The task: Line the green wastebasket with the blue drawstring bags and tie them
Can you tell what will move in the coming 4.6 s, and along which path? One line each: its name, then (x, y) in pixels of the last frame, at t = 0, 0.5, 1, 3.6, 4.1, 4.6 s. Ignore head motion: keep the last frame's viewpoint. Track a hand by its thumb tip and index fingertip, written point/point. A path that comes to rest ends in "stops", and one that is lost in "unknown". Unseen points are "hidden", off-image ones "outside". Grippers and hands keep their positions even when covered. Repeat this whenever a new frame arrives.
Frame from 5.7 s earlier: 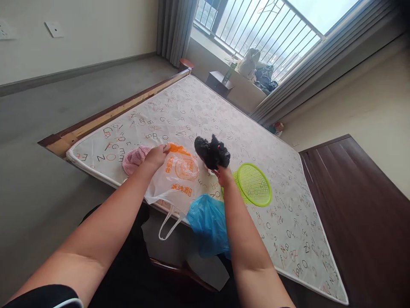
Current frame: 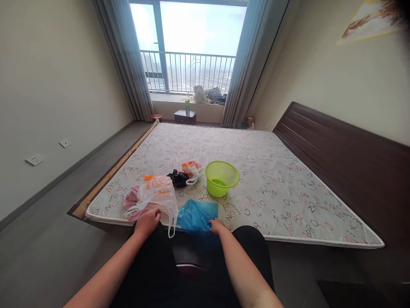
blue drawstring bag: (197, 219) (202, 213) (204, 219) hidden (210, 203) (209, 202)
left hand: (159, 213)/(161, 213) (195, 240)/(199, 223) (191, 211)/(193, 209) unknown
right hand: (210, 228)/(210, 224) (216, 203)/(216, 195) (233, 208)/(234, 205) unknown

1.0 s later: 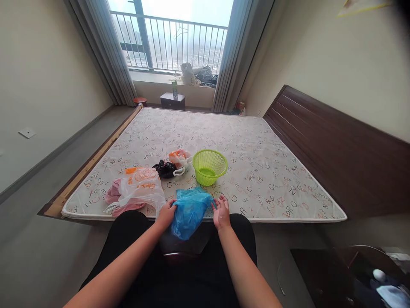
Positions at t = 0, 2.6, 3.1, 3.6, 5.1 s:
blue drawstring bag: (190, 211) hidden (195, 197) (194, 196) (193, 186)

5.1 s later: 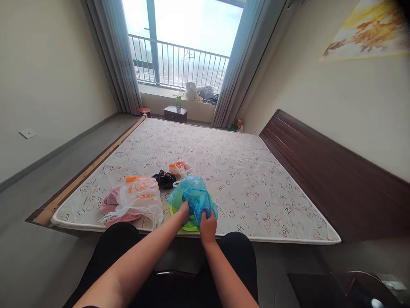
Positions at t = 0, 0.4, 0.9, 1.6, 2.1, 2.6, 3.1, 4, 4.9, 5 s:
blue drawstring bag: (193, 198) (193, 190) (185, 202) (187, 213) (191, 208) (188, 220) (187, 230) (191, 213) stops
green wastebasket: (187, 216) (187, 216) (187, 216) (187, 216) (187, 216) (189, 228) (188, 223) (191, 208) stops
left hand: (190, 199)/(195, 200) (181, 199)/(186, 199) (169, 199)/(171, 198) (167, 205)/(168, 206) (170, 208)/(170, 209) (171, 205)/(171, 201) (175, 205)/(173, 206) (174, 213)/(171, 215) (169, 208)/(172, 210) (169, 208)/(173, 209)
right hand: (205, 210)/(204, 209) (208, 181)/(205, 181) (203, 200)/(201, 201) (212, 218)/(213, 217) (215, 204)/(216, 198) (209, 203)/(210, 199) (208, 206)/(207, 205) (211, 206)/(216, 198) (190, 212)/(187, 212) (190, 212)/(187, 212)

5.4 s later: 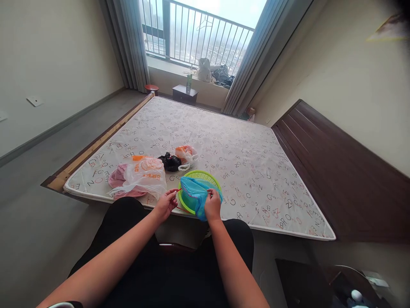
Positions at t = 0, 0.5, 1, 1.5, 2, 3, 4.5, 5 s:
blue drawstring bag: (197, 195) (203, 194) (201, 194) (205, 194) (205, 194) (199, 198) (189, 199) (196, 194)
left hand: (178, 192)/(178, 190) (183, 194)/(183, 193) (177, 193)/(177, 192) (170, 189)/(169, 188) (172, 191)/(171, 189) (192, 205)/(198, 196) (180, 190)/(182, 190) (173, 185)/(167, 186)
right hand: (210, 192)/(206, 191) (183, 209)/(184, 193) (220, 185)/(215, 187) (238, 184)/(235, 184) (235, 186)/(235, 185) unknown

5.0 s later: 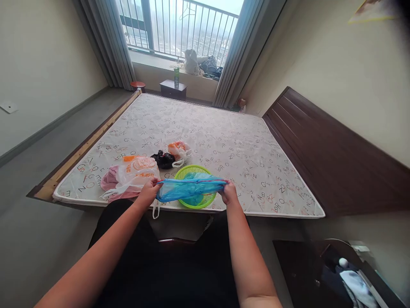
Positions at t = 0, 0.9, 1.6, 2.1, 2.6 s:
blue drawstring bag: (191, 189) (194, 188) (189, 198) (193, 186) (187, 189)
green wastebasket: (195, 187) (195, 187) (189, 201) (193, 188) (187, 188)
left hand: (166, 183)/(161, 184) (170, 181)/(168, 178) (176, 177)/(175, 179) (173, 182)/(172, 177) (193, 196)/(189, 194)
right hand: (220, 183)/(221, 181) (218, 182)/(222, 183) (205, 179)/(204, 181) (212, 188)/(211, 184) (204, 193)/(204, 182)

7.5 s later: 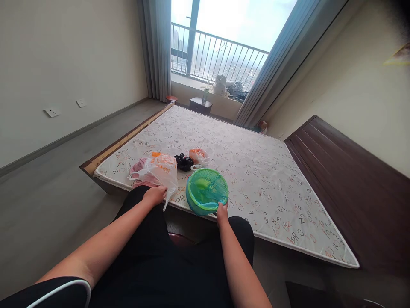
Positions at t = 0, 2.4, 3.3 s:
small bundled white and orange bag: (199, 157) (205, 153) (217, 191)
left hand: (165, 192)/(166, 193) (202, 161)/(200, 160) (206, 190)/(207, 183)
right hand: (220, 202)/(221, 198) (226, 197)/(226, 194) (223, 202)/(223, 196)

